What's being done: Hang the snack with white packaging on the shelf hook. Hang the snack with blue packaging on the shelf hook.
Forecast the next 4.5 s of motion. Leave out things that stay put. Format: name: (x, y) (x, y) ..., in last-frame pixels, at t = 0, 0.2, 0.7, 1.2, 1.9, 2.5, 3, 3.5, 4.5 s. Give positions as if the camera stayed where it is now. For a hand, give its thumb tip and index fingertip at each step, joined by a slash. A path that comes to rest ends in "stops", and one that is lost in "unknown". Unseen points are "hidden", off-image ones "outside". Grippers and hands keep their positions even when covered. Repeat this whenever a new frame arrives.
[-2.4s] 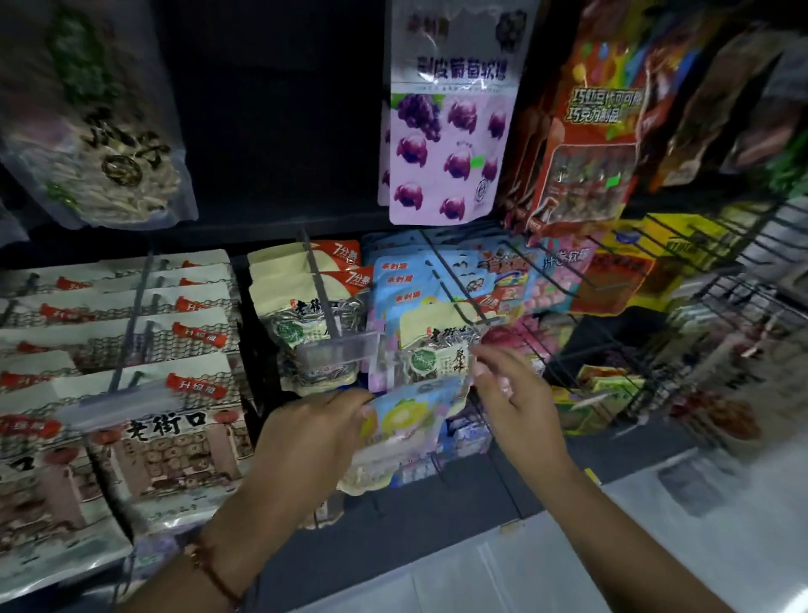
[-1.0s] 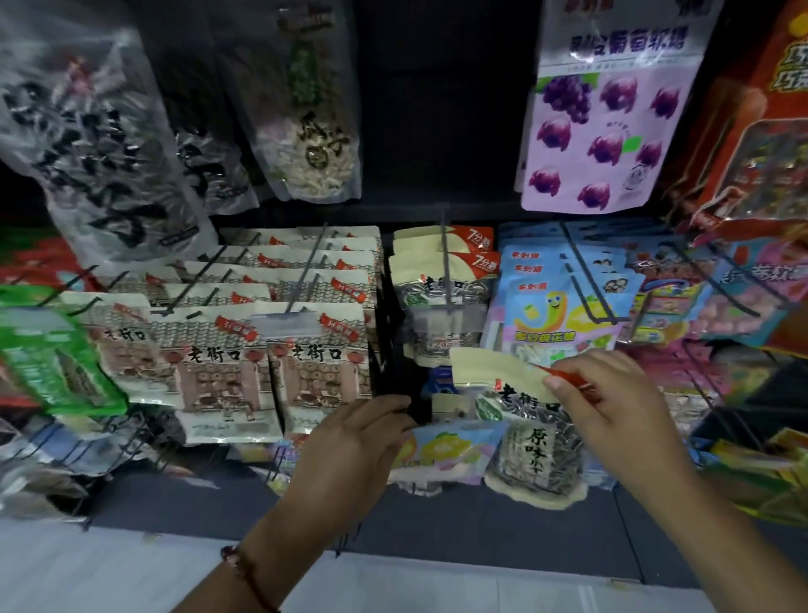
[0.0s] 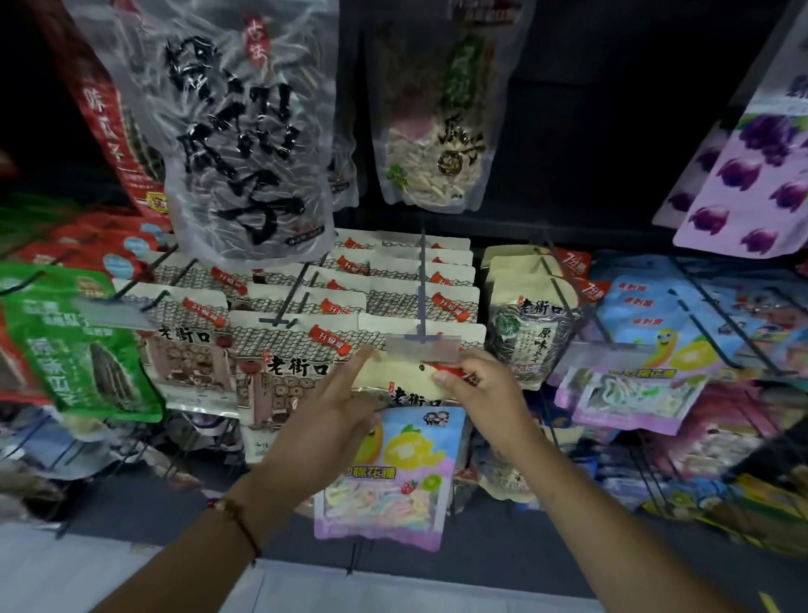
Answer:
cream bag of dark sunflower seeds with red corner and green seal: (410, 383) (410, 380) (408, 367) (408, 363) (404, 406) stops
light blue and lilac marshmallow bag: (391, 474) (397, 470) (393, 469) (387, 472) (486, 519) (785, 505) outside (767, 406) (764, 387)
left hand: (376, 410)/(379, 406) (375, 408)/(377, 402) (375, 392)/(370, 392) (378, 392)/(371, 396) (456, 470)/(456, 472) outside outside (800, 360)/outside (705, 546)/(657, 476)
right hand: (435, 372)/(433, 369) (440, 361)/(433, 353) (444, 342)/(429, 326) (453, 354)/(440, 324) (557, 449)/(553, 397) outside outside outside (804, 547)/outside

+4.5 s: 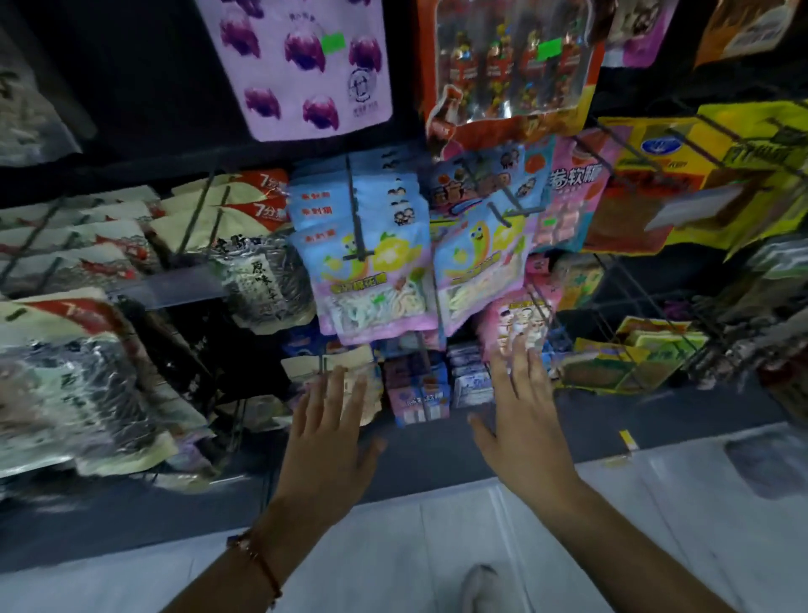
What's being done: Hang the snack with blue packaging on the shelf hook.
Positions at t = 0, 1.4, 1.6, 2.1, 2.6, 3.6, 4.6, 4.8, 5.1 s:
cream bag of pale sunflower seeds with red seal: (331, 377) (331, 377) (331, 377) (331, 377) (333, 401) (331, 435) (243, 357) (247, 332) (262, 327)
left hand: (381, 436)/(357, 381) (267, 437)/(258, 386) (272, 399)/(271, 351) (286, 377)/(303, 338) (281, 410)/(299, 394) (272, 410)/(283, 405) (147, 292)/(167, 286) (162, 292)/(175, 278) (179, 276)/(189, 270)
right hand: (472, 409)/(496, 345) (355, 431)/(354, 374) (356, 389)/(343, 343) (355, 366)/(333, 331) (363, 385)/(355, 381) (347, 398)/(338, 403) (255, 288)/(233, 278) (268, 281)/(243, 268) (236, 254)/(238, 251)

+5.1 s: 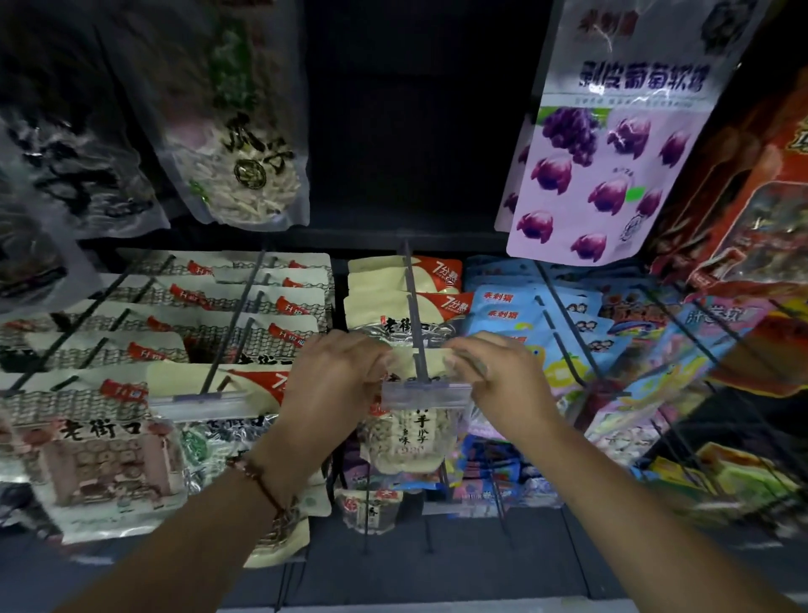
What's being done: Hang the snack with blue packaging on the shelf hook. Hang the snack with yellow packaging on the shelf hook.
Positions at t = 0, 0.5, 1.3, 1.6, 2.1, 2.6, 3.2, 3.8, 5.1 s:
cream bag of pale sunflower seeds with red seal: (414, 417) (405, 396) (398, 403) stops
left hand: (378, 362)/(386, 357) (375, 357)/(382, 321) (331, 539)/(326, 459) outside/(244, 576) outside outside outside outside outside
right hand: (451, 355)/(445, 349) (456, 357)/(439, 324) (428, 521)/(450, 451) outside/(382, 541) outside outside outside outside outside/(53, 599)

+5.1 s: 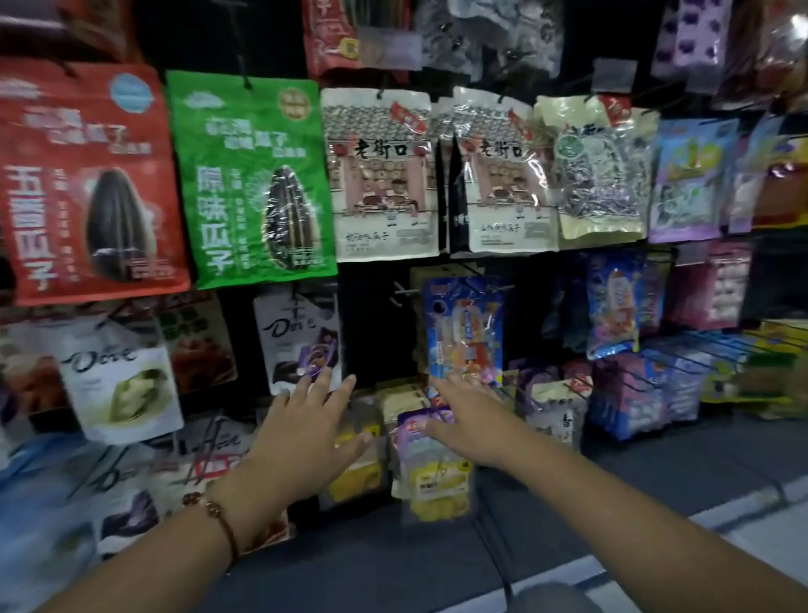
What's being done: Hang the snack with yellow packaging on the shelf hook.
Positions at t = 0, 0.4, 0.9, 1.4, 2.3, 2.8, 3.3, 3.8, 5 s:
dark blue astronaut candy bag: (465, 335) (465, 335) (470, 335) (542, 360) (749, 327) (732, 294) (694, 289) (679, 300) (679, 300)
left hand: (373, 429)/(353, 366) (460, 392)/(450, 348) (473, 385)/(462, 343) (555, 424)/(538, 370) (755, 365)/(748, 312) (758, 326)/(735, 281) (702, 323)/(689, 284) (694, 329)/(685, 294) (460, 457)/(435, 406)
right hand: (415, 419)/(428, 370) (487, 370)/(498, 337) (480, 357)/(499, 348) (563, 384)/(581, 366) (755, 342)/(771, 329) (748, 299)/(752, 291) (701, 297)/(713, 287) (696, 317)/(717, 299) (495, 456)/(481, 406)

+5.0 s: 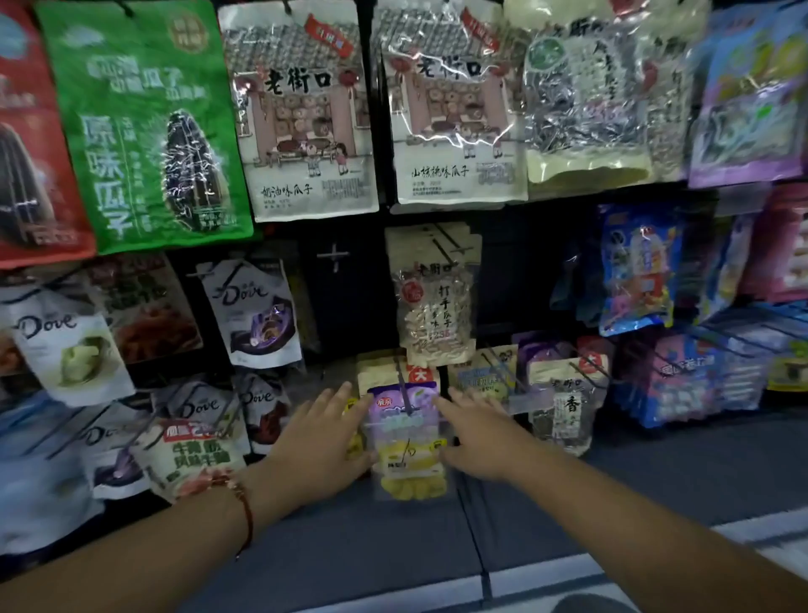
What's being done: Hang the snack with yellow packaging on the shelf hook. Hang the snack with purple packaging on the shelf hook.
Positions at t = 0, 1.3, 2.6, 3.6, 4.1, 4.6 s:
cream sunflower seed bag with two red circles: (566, 402) (566, 397) (609, 501) (365, 497) (351, 488) (403, 452)
left hand: (383, 448)/(371, 387) (554, 451)/(550, 411) (574, 543)/(576, 490) (360, 505)/(345, 488) (343, 505)/(328, 472) (394, 462)/(369, 415)
right hand: (433, 448)/(430, 388) (573, 423)/(613, 402) (621, 519)/(626, 509) (388, 494)/(405, 475) (377, 483)/(408, 446) (416, 449)/(467, 400)

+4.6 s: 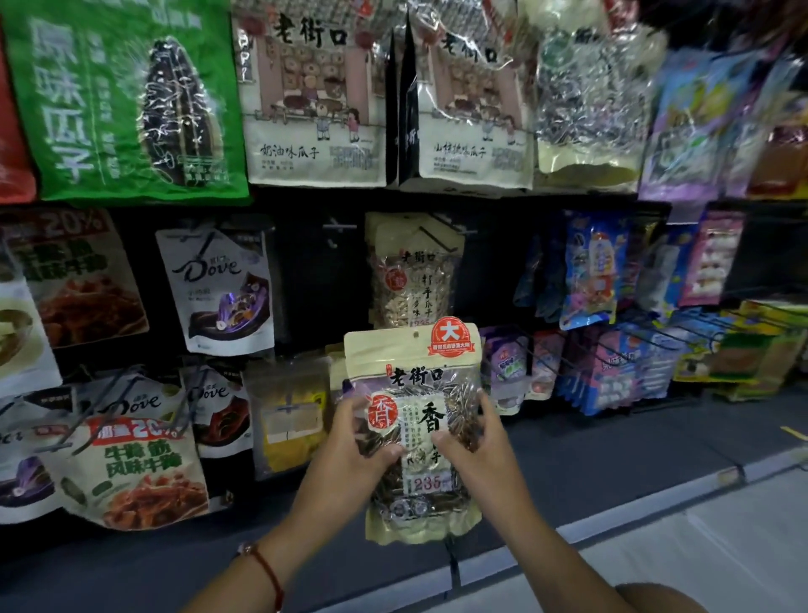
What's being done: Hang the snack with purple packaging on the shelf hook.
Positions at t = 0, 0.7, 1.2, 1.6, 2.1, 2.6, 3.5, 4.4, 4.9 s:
cream sunflower seed bag with two red circles: (417, 432) (451, 334) (434, 306) (430, 300) stops
clear bag of yellow dried pineapple: (389, 450) (389, 450) (389, 450) (389, 450) (389, 450) (389, 450) (389, 448) (300, 544) (289, 459)
left hand: (404, 444)/(374, 396) (447, 333)/(398, 272) (422, 312)/(392, 266) (408, 329)/(377, 283) (386, 445)/(373, 397) (369, 486)/(352, 430) (364, 423)/(366, 397) (271, 479)/(275, 476) (255, 424)/(264, 424)
right hand: (430, 429)/(473, 380) (465, 323)/(501, 293) (441, 307)/(464, 283) (443, 309)/(480, 284) (431, 445)/(442, 381) (400, 484)/(417, 424) (414, 409)/(409, 399) (332, 469)/(327, 478) (323, 417)/(314, 416)

